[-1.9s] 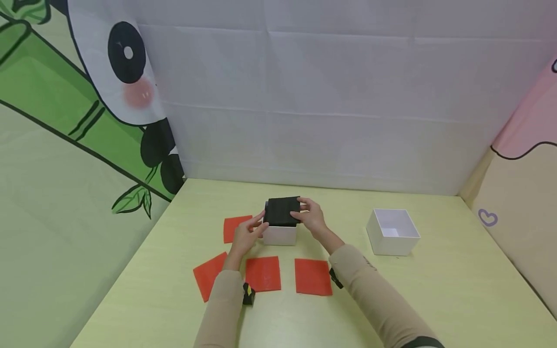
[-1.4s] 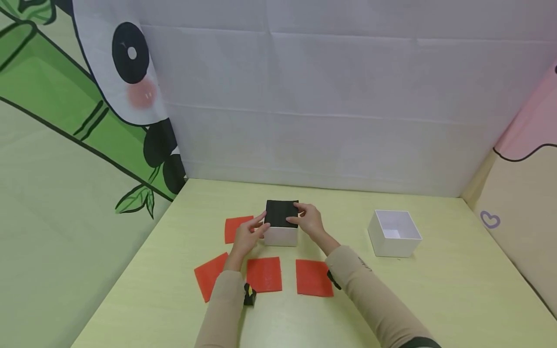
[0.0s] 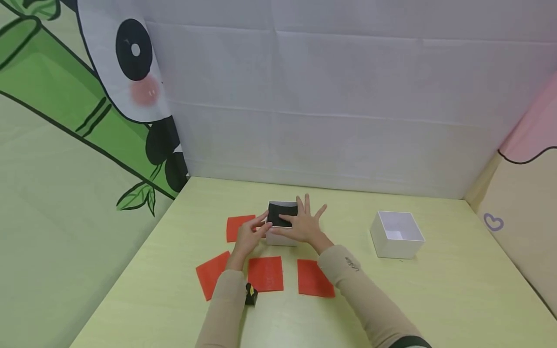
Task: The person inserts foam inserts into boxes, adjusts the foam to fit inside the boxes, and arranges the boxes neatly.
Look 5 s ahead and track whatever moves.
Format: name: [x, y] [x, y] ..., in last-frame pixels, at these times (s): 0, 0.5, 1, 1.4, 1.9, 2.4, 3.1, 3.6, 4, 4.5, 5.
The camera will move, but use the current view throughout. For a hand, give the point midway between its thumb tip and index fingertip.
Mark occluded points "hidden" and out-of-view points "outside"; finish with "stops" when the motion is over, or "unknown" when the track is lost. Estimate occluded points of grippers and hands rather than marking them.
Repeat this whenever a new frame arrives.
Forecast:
right hand: [269, 221] [276, 222] [275, 223] [274, 225] [277, 219] [291, 218] [306, 224] [317, 234] [326, 239] [333, 240] [337, 244]

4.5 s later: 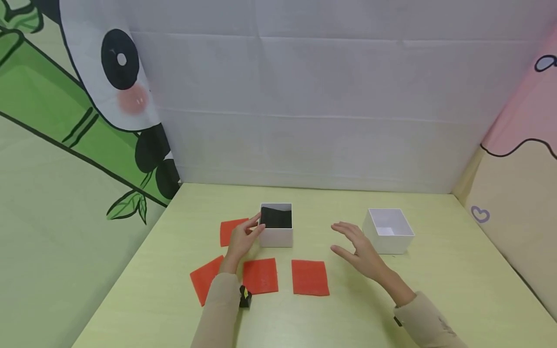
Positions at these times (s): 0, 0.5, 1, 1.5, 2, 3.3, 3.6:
left hand: [255, 218] [254, 216] [260, 218] [278, 229] [282, 233] [277, 240] [277, 241]
right hand: [324, 238] [328, 241] [333, 244] [336, 247] [344, 247] [376, 234] [383, 231]

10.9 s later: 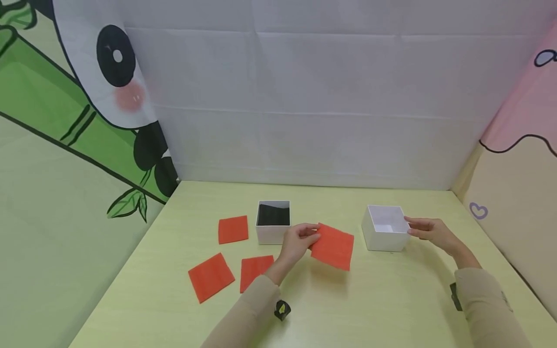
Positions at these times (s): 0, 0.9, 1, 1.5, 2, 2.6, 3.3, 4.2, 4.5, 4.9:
red foam square: [332, 246] [345, 230] [344, 227] [358, 221] [370, 217] [380, 220] [385, 224] [387, 223] [383, 231] [383, 231]
left hand: [312, 230] [323, 220] [323, 217] [336, 213] [348, 210] [360, 212] [364, 215] stops

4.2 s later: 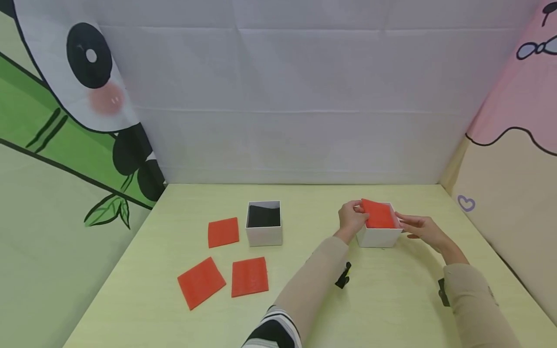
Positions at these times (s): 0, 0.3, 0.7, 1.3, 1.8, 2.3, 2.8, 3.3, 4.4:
left hand: [357, 208] [357, 207] [357, 210] [356, 215] [349, 224] [331, 228] [319, 231] [303, 237] [257, 263]

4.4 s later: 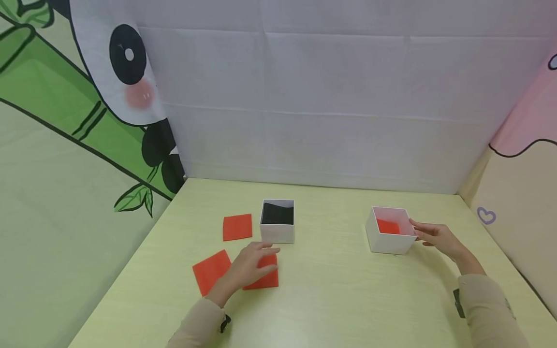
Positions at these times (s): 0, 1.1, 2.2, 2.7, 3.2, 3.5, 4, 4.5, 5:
red foam square: [262, 272] [262, 272] [259, 270] [276, 262] [292, 259] [299, 258] [314, 253] [330, 246] [343, 241]
left hand: [271, 258] [263, 271] [259, 261] [269, 249] [279, 251] [286, 249] [300, 244] [313, 237] [324, 233]

